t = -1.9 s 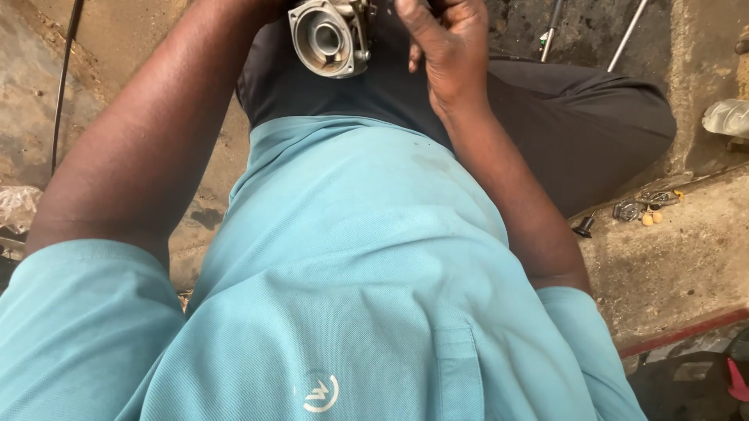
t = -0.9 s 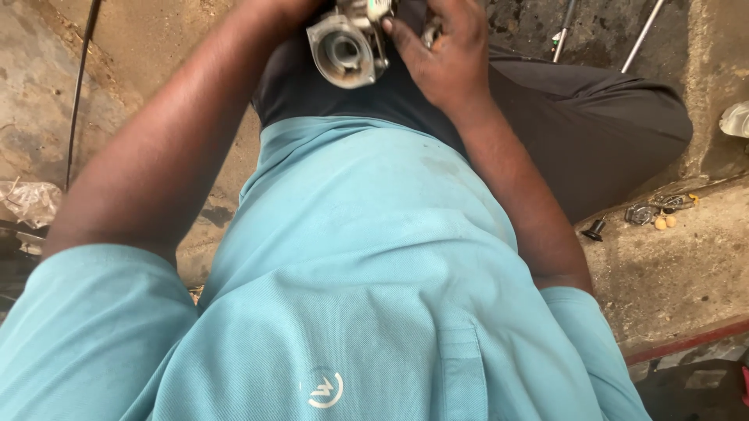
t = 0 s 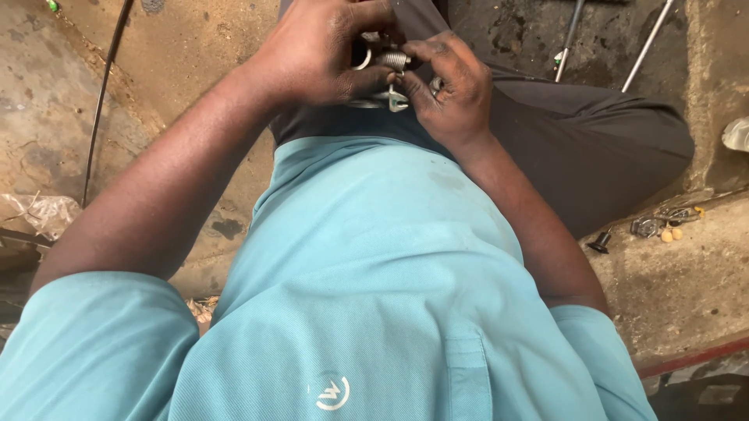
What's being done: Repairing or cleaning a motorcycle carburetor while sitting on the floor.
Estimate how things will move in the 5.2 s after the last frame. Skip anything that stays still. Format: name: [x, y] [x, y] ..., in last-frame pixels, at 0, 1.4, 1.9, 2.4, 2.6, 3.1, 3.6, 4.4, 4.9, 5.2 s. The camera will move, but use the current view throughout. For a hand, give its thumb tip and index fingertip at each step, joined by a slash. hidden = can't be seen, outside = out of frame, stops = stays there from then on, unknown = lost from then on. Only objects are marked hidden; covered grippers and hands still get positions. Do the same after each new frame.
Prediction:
silver metal carburetor body: [369, 72] [393, 87] [389, 81] stops
small metal throttle lever cam: [435, 85] hidden [450, 61] [413, 46] [411, 45] [416, 42] [413, 38] [408, 41] stops
left hand: [392, 73]/[389, 41] [405, 66]/[396, 50] [398, 60]/[387, 43] [393, 54]/[390, 34] [387, 48]/[390, 27] [388, 42]/[389, 31] [401, 45]/[397, 38] [395, 45]/[394, 42] stops
right hand: [392, 73]/[405, 49] [408, 53]/[417, 68] [449, 67]/[451, 39] [417, 57]/[415, 34] [415, 52]/[413, 30] [414, 58]/[408, 37] [414, 51]/[407, 36] [412, 55]/[415, 43] [408, 55]/[409, 44] [410, 57]/[409, 51]

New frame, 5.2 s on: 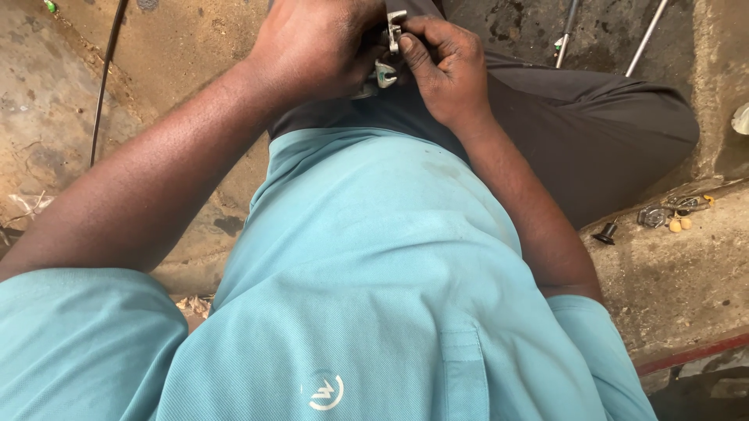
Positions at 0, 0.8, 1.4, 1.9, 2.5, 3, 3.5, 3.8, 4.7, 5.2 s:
silver metal carburetor body: [376, 72] [378, 61] [388, 68] [382, 67] [366, 62] [364, 59] [363, 60] [360, 57] stops
small metal throttle lever cam: [394, 29] [407, 13] [407, 21] [405, 21] [479, 8] [439, 29] [433, 30] [454, 21] [421, 11] [402, 6]
left hand: [384, 38]/[389, 21] [395, 23]/[378, 14] [394, 35]/[390, 20] [393, 39]/[399, 12] [372, 41]/[378, 13] [374, 39]/[375, 5] [378, 36]/[372, 8] [382, 26]/[369, 0] [383, 21]/outside [384, 18]/[370, 2]
right hand: [398, 44]/[398, 39] [418, 17]/[402, 15] [406, 36]/[403, 24] [401, 37]/[399, 18] [507, 1]/outside [455, 20]/[433, 9] [445, 32]/[422, 10] [489, 4]/[437, 7] [423, 23]/outside [399, 32]/outside

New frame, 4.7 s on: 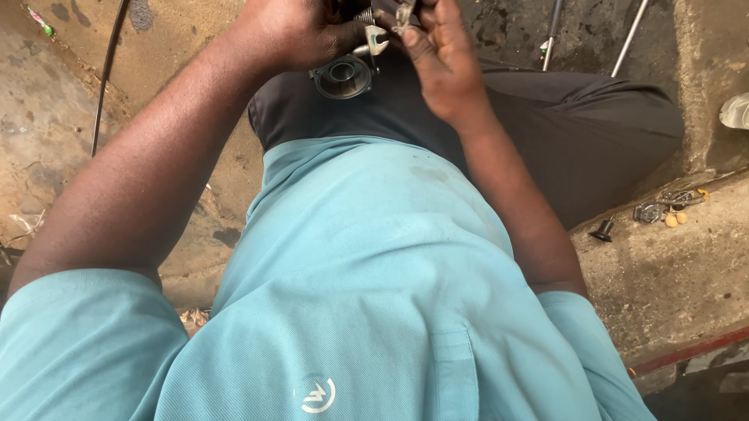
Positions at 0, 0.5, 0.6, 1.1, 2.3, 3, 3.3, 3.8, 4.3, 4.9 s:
silver metal carburetor body: [348, 61] [350, 58] [349, 56] [352, 59] [351, 56] [358, 61] [363, 58] [369, 53] stops
small metal throttle lever cam: [404, 16] [385, 13] [392, 10] [415, 9] [381, 3] [387, 23] [390, 19] [393, 17] stops
left hand: [368, 28]/[355, 7] [369, 25]/[355, 11] [368, 25]/[356, 9] [373, 28]/[356, 13] [378, 18]/outside [376, 24]/[370, 13] [373, 29]/[379, 5] stops
right hand: [406, 29]/outside [384, 37]/outside [390, 31]/outside [430, 17]/outside [390, 50]/[386, 18] [396, 29]/[382, 4] [396, 33]/outside [396, 31]/outside [391, 36]/outside [392, 26]/outside

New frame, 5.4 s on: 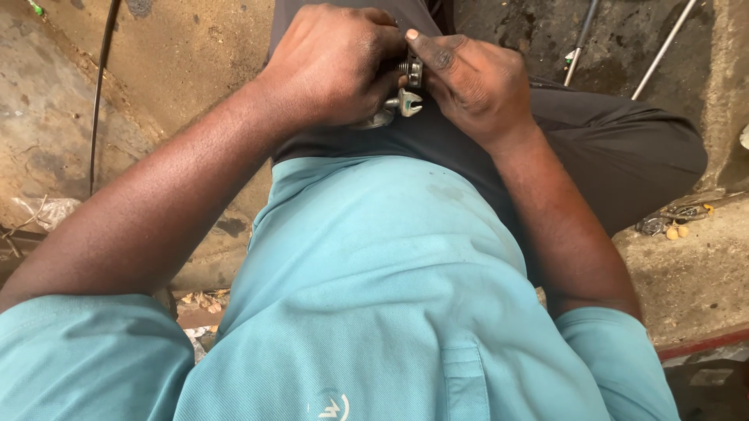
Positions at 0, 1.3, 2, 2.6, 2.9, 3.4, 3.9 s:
small metal throttle lever cam: [415, 71] [413, 50] [416, 51] [412, 59] [413, 64] [416, 61] [414, 67]
right hand: [429, 61]/[414, 38] [410, 77]/[421, 57] [409, 73]/[422, 69] [406, 80]/[417, 50] [406, 90]/[419, 44] [412, 87]/[418, 42] [405, 95]/[414, 52]

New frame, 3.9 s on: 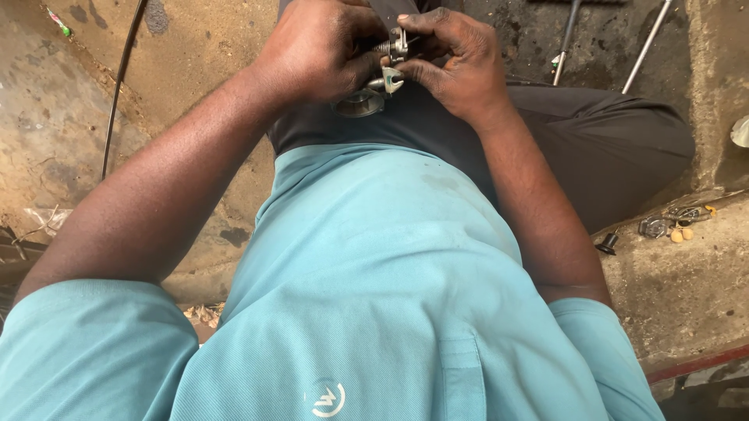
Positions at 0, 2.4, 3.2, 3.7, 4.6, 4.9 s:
silver metal carburetor body: [367, 85] [341, 55] [369, 98] [362, 105] [346, 92] [316, 71]
small metal throttle lever cam: [401, 42] [364, 12] [399, 61] [388, 66] [370, 53] [337, 28]
left hand: [380, 56]/[380, 39] [345, 1]/[348, 10] [380, 65]/[375, 55] [375, 73]/[366, 51] [356, 70]/[355, 41] [325, 50]/[334, 31]
right hand: [394, 70]/[400, 27] [377, 28]/[369, 14] [400, 86]/[400, 47] [392, 96]/[389, 48] [390, 97]/[395, 40] [389, 88]/[388, 47]

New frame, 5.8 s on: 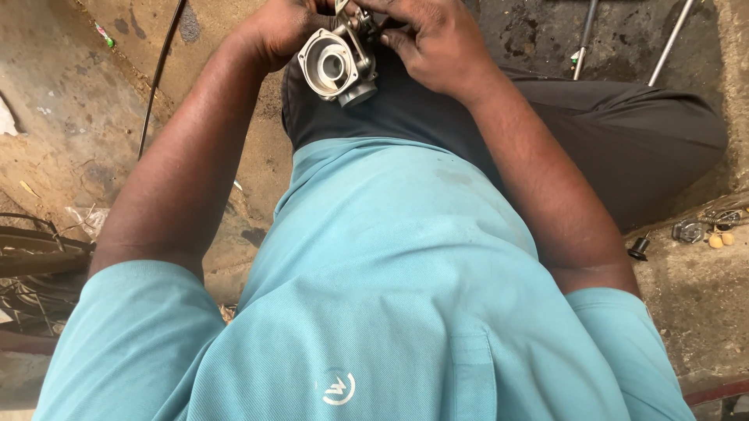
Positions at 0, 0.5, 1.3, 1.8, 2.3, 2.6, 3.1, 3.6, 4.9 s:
silver metal carburetor body: [336, 58] [337, 58] [334, 59] [336, 58] [336, 57] [337, 59] [340, 60] [344, 68] [392, 114]
small metal throttle lever cam: [364, 20] [363, 20] [385, 12] [366, 16] [365, 19] [363, 21] [363, 20] [367, 24] [405, 81]
left hand: [351, 28]/[358, 24] [346, 36]/[354, 28] [345, 28]/[356, 25] [343, 28]/[348, 32] [343, 26]/[347, 31] [340, 30]/[344, 33] [343, 27]/[344, 33] [352, 28]/[356, 26] [402, 91]/[400, 69]
right hand: [378, 35]/[362, 3] [373, 40]/[366, 14] [390, 25]/[391, 15] [373, 36]/[380, 16] [377, 32]/[372, 14] [374, 39]/[371, 15] [374, 40]/[370, 9] [375, 48]/[371, 12] [406, 87]/[410, 72]

